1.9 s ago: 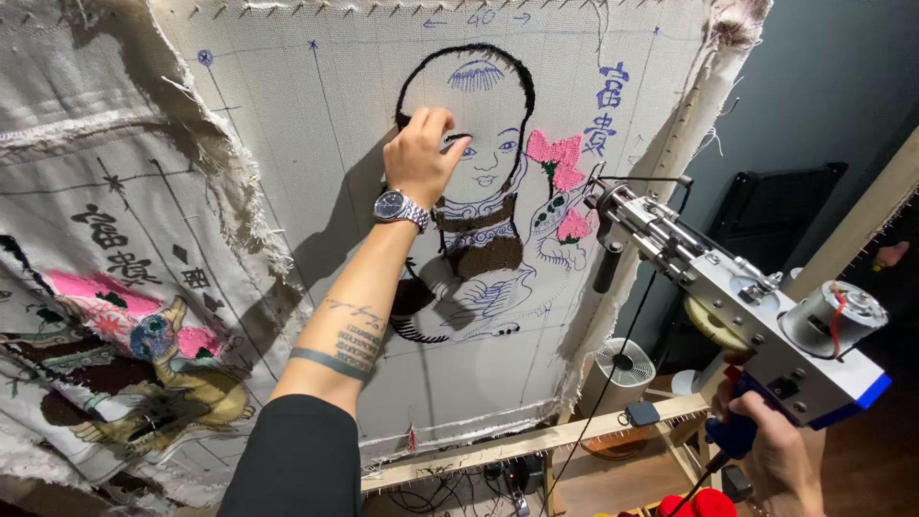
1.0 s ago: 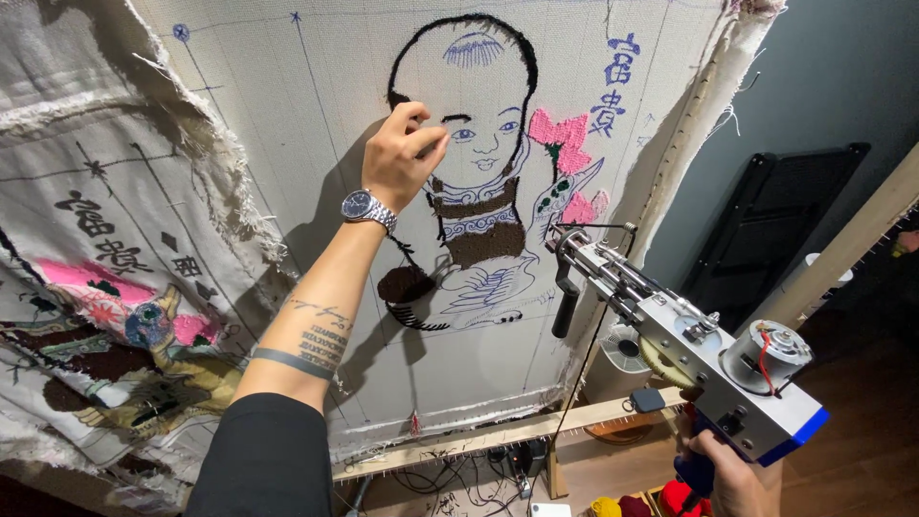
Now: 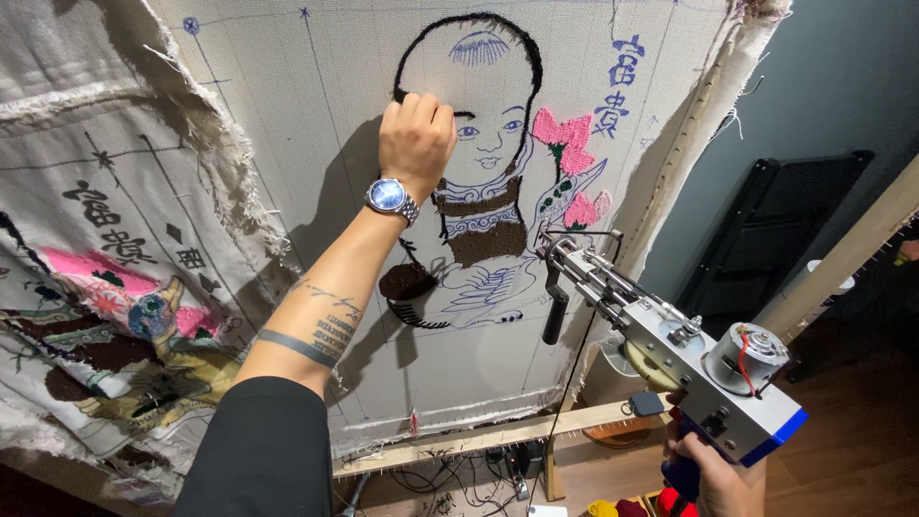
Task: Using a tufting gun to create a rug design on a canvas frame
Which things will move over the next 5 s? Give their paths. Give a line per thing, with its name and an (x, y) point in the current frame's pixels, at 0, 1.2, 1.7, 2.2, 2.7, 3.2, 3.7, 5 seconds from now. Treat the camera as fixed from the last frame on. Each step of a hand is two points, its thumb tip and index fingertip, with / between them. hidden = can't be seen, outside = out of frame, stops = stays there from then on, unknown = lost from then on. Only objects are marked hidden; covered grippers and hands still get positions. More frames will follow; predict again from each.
left hand: (447, 112)/(440, 128) (445, 109)/(442, 120) (455, 120)/(446, 121) (446, 112)/(433, 116) (456, 106)/(444, 109) (437, 108)/(442, 121) (454, 121)/(453, 113) (461, 118)/(444, 109)
right hand: (682, 429)/(689, 418) (685, 435)/(692, 413) (678, 433)/(682, 421) (675, 438)/(687, 419) (675, 437)/(679, 420) (675, 443)/(683, 420) (677, 441)/(687, 420) (684, 456)/(700, 440)

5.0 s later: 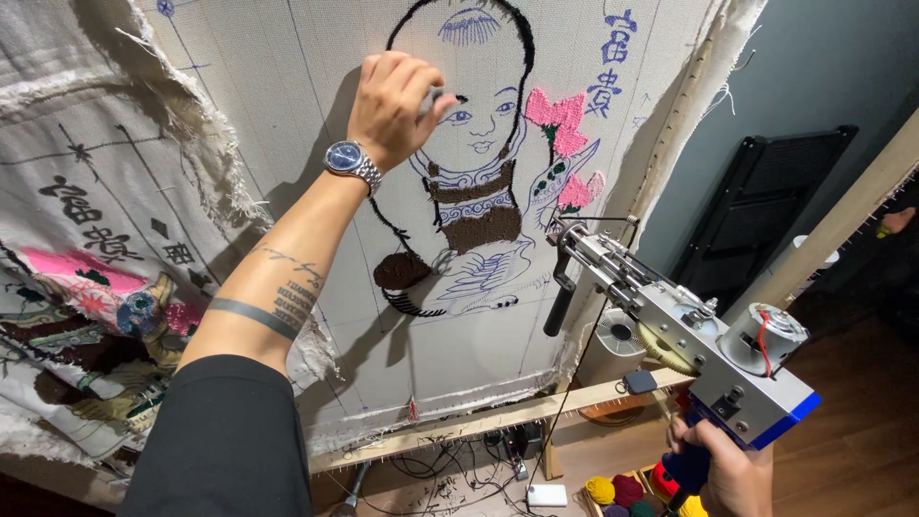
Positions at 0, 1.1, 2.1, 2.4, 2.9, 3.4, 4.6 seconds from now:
silver and blue tufting gun: (692, 336) (676, 324) (680, 328) (678, 328) (666, 302) (636, 263) (608, 293)
left hand: (455, 98)/(437, 89) (464, 117)/(449, 93) (457, 83)/(453, 95) (464, 135)/(444, 65) (490, 241)/(478, 225) (527, 266)/(527, 253) (514, 306)/(490, 327)
right hand: (685, 428)/(700, 411) (674, 418)/(681, 405) (678, 426)/(679, 407) (678, 427)/(682, 413) (672, 402)/(667, 372) (669, 350)/(657, 319) (661, 372)/(659, 365)

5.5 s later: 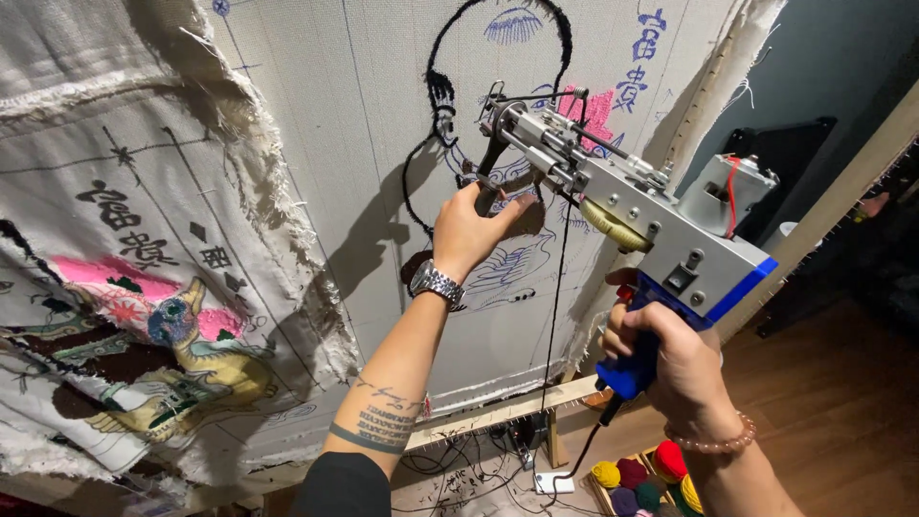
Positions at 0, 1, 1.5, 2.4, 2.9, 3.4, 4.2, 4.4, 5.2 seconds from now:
silver and blue tufting gun: (639, 218) (604, 202) (589, 193) (588, 192) (551, 182) (538, 187) (545, 175) (554, 170) (569, 159)
left hand: (529, 201)/(501, 206) (497, 193)/(481, 203) (476, 177)/(459, 202) (477, 171)/(454, 198) (450, 138)/(431, 159) (449, 141)/(425, 168) (426, 151)/(427, 156) (433, 149)/(428, 157) (444, 137)/(434, 143)
right hand: (623, 329)/(636, 335) (577, 297)/(564, 255) (563, 290)/(551, 251) (558, 279)/(550, 244) (504, 233)/(503, 217) (491, 250)/(492, 232) (500, 239)/(504, 225) (508, 233)/(504, 213) (529, 220)/(532, 208)

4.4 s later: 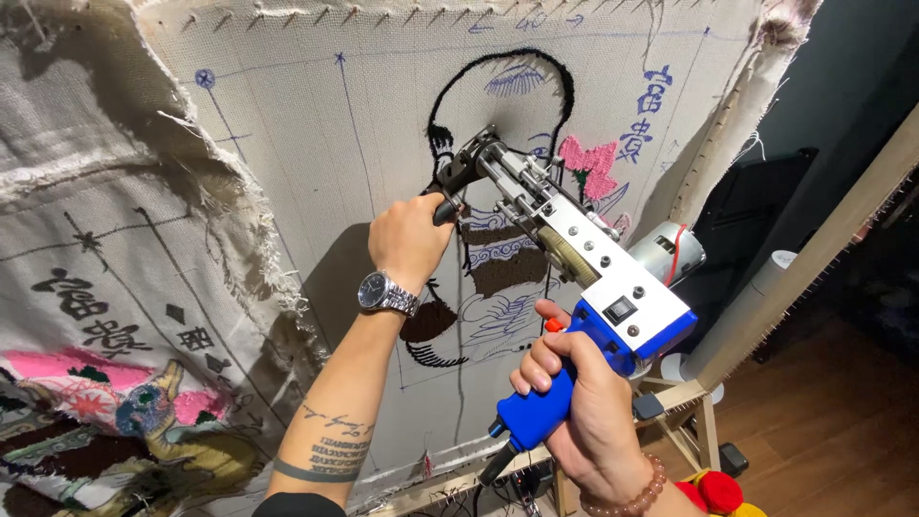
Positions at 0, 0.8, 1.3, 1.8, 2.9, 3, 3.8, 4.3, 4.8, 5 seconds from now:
silver and blue tufting gun: (586, 251) (603, 239) (622, 244) (724, 312) (761, 366) (781, 359) (810, 359) (789, 296) (749, 258) (745, 258)
left hand: (443, 221)/(438, 229) (455, 207)/(444, 214) (461, 215)/(457, 216) (579, 283)/(573, 284) (642, 368)/(647, 351) (646, 364)/(662, 353) (661, 374)/(661, 367) (654, 295)/(666, 283) (658, 257)/(649, 252) (655, 253)/(647, 248)
right hand: (545, 336)/(537, 308) (568, 318)/(569, 302) (590, 325)/(580, 298) (713, 429)/(686, 387) (801, 446)/(813, 447) (814, 436)/(834, 448) (852, 450)/(839, 442) (815, 395)/(830, 363) (773, 336)/(793, 320) (764, 332)/(789, 318)

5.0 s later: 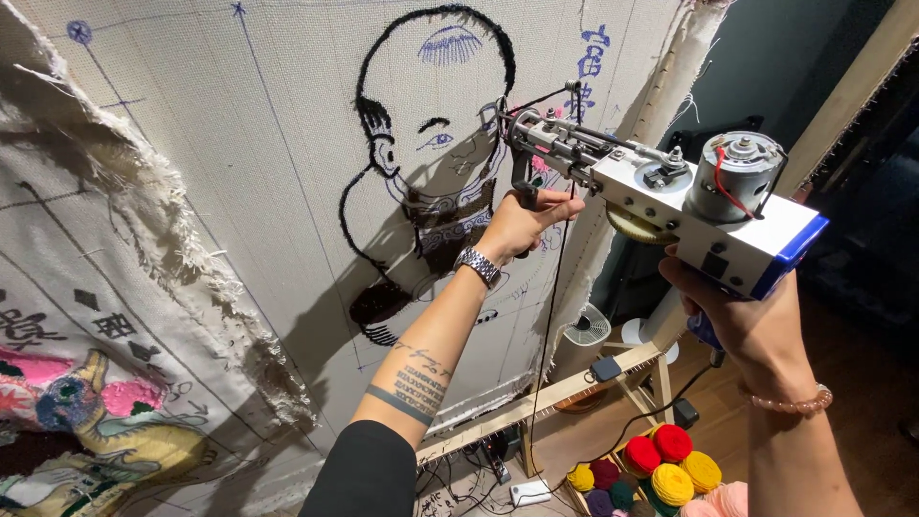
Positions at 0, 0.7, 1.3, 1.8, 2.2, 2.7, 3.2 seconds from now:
silver and blue tufting gun: (656, 201) (640, 193) (636, 189) (594, 187) (612, 199) (596, 179) (580, 172)
left hand: (580, 203)/(576, 201) (576, 203)/(575, 201) (573, 200)/(572, 199) (533, 177)/(532, 182) (528, 181)/(531, 186) (513, 167)/(518, 180) (509, 158)/(496, 198)
right hand: (666, 267)/(690, 254) (651, 262)/(678, 263) (651, 258)/(681, 210) (632, 260)/(648, 241) (628, 282)/(639, 235) (619, 262)/(627, 215) (628, 263)/(642, 251)

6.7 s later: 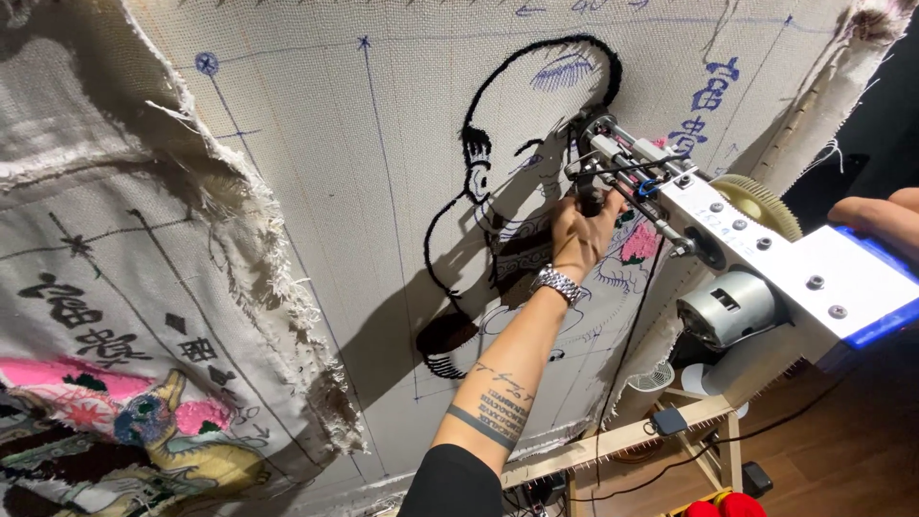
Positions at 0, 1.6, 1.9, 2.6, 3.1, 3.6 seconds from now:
silver and blue tufting gun: (732, 237) (734, 231) (728, 238) (779, 283) (880, 363) outside
left hand: (616, 191)/(579, 207) (634, 193)/(620, 204) (619, 210)/(635, 196) (631, 231)/(630, 261) (773, 299)/(746, 323) (641, 165)/(635, 153)

